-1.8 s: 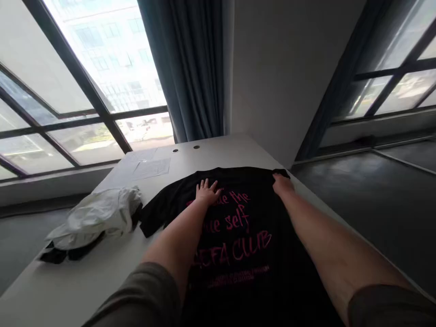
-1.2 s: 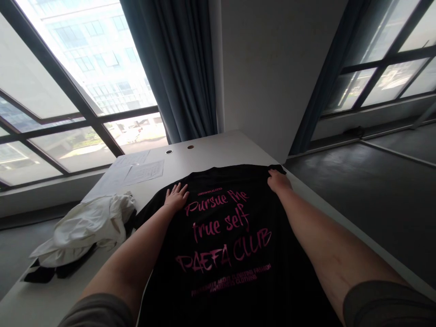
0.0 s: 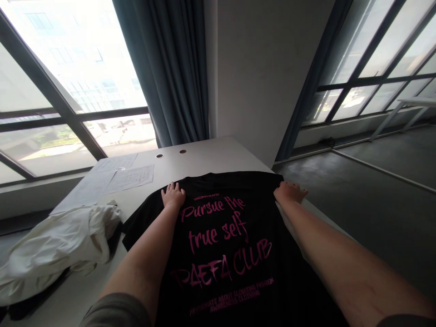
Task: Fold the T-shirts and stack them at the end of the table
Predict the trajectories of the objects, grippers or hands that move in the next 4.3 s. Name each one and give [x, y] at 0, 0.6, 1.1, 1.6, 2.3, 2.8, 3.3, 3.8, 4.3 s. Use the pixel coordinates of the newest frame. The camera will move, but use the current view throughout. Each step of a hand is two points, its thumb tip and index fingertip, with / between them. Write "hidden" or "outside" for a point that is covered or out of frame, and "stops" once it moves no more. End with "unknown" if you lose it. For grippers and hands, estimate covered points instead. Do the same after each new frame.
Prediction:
black T-shirt with pink lettering: [225, 265] [226, 267] [225, 265] [226, 266] [219, 271] [225, 281] [227, 298] outside [234, 320]
left hand: [182, 188]/[178, 183] [183, 189]/[180, 183] [189, 188]/[189, 180] [195, 186]/[189, 180] outside/[170, 320] outside outside outside outside
right hand: [281, 187]/[279, 185] [217, 180]/[222, 174] [218, 177]/[221, 171] [218, 177]/[221, 171] [218, 222]/[214, 212] outside/[292, 296] outside outside outside

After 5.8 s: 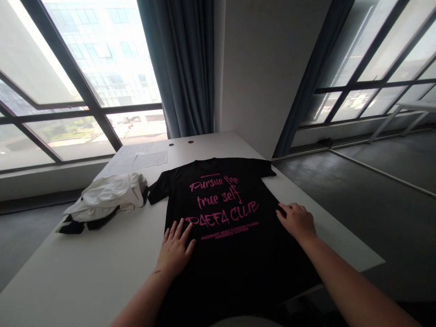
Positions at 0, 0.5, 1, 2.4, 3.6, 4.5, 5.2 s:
left hand: [192, 240]/[191, 223] [192, 240]/[191, 224] [192, 240]/[191, 224] [192, 240]/[191, 224] [202, 277]/[206, 253] [204, 228]/[204, 213] [203, 228]/[205, 213]
right hand: [280, 210]/[281, 205] [280, 217]/[280, 209] [288, 221]/[297, 212] [307, 254]/[309, 247] [251, 237]/[249, 220] [254, 216]/[256, 204] [254, 170]/[261, 167]

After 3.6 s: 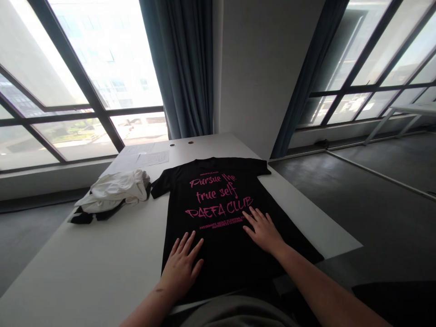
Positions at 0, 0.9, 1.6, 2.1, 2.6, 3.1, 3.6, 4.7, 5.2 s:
black T-shirt with pink lettering: [220, 210] [222, 207] [223, 209] [226, 214] [228, 218] [227, 216] hidden [226, 216] [225, 215]
left hand: [200, 260]/[204, 239] [203, 219]/[203, 206] stops
right hand: [245, 226]/[243, 212] [248, 209]/[250, 198] [250, 168]/[256, 165] unknown

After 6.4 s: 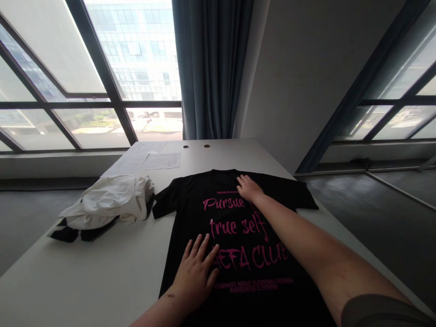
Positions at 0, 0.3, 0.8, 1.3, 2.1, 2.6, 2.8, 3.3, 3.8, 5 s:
left hand: [214, 269]/[221, 246] [218, 271]/[219, 246] [193, 235]/[194, 218] [164, 191]/[164, 193] [179, 192]/[172, 188] [160, 184]/[159, 181] [160, 172]/[154, 170] [164, 192]/[167, 183] [174, 186]/[175, 177] unknown
right hand: [239, 186]/[240, 179] [209, 194]/[212, 184] [239, 204]/[242, 195] stops

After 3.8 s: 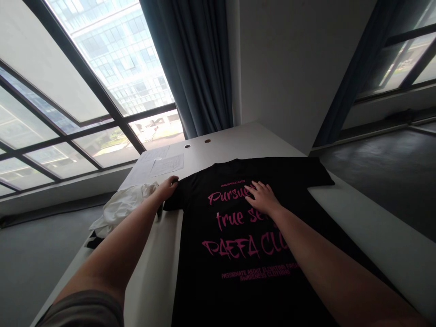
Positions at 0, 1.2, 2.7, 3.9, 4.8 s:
right hand: [246, 197]/[246, 186] [246, 196]/[245, 186] [210, 185]/[212, 183] [188, 189]/[189, 180] [221, 173]/[223, 166]

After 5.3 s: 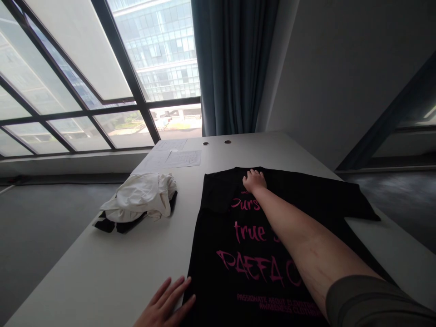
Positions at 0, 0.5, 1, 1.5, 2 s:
left hand: outside/[196, 298] outside/[198, 298] [184, 322]/[197, 293] stops
right hand: [244, 176]/[248, 172] [253, 180]/[256, 171] [320, 197]/[323, 190] [325, 192]/[326, 185] [273, 183]/[276, 176]

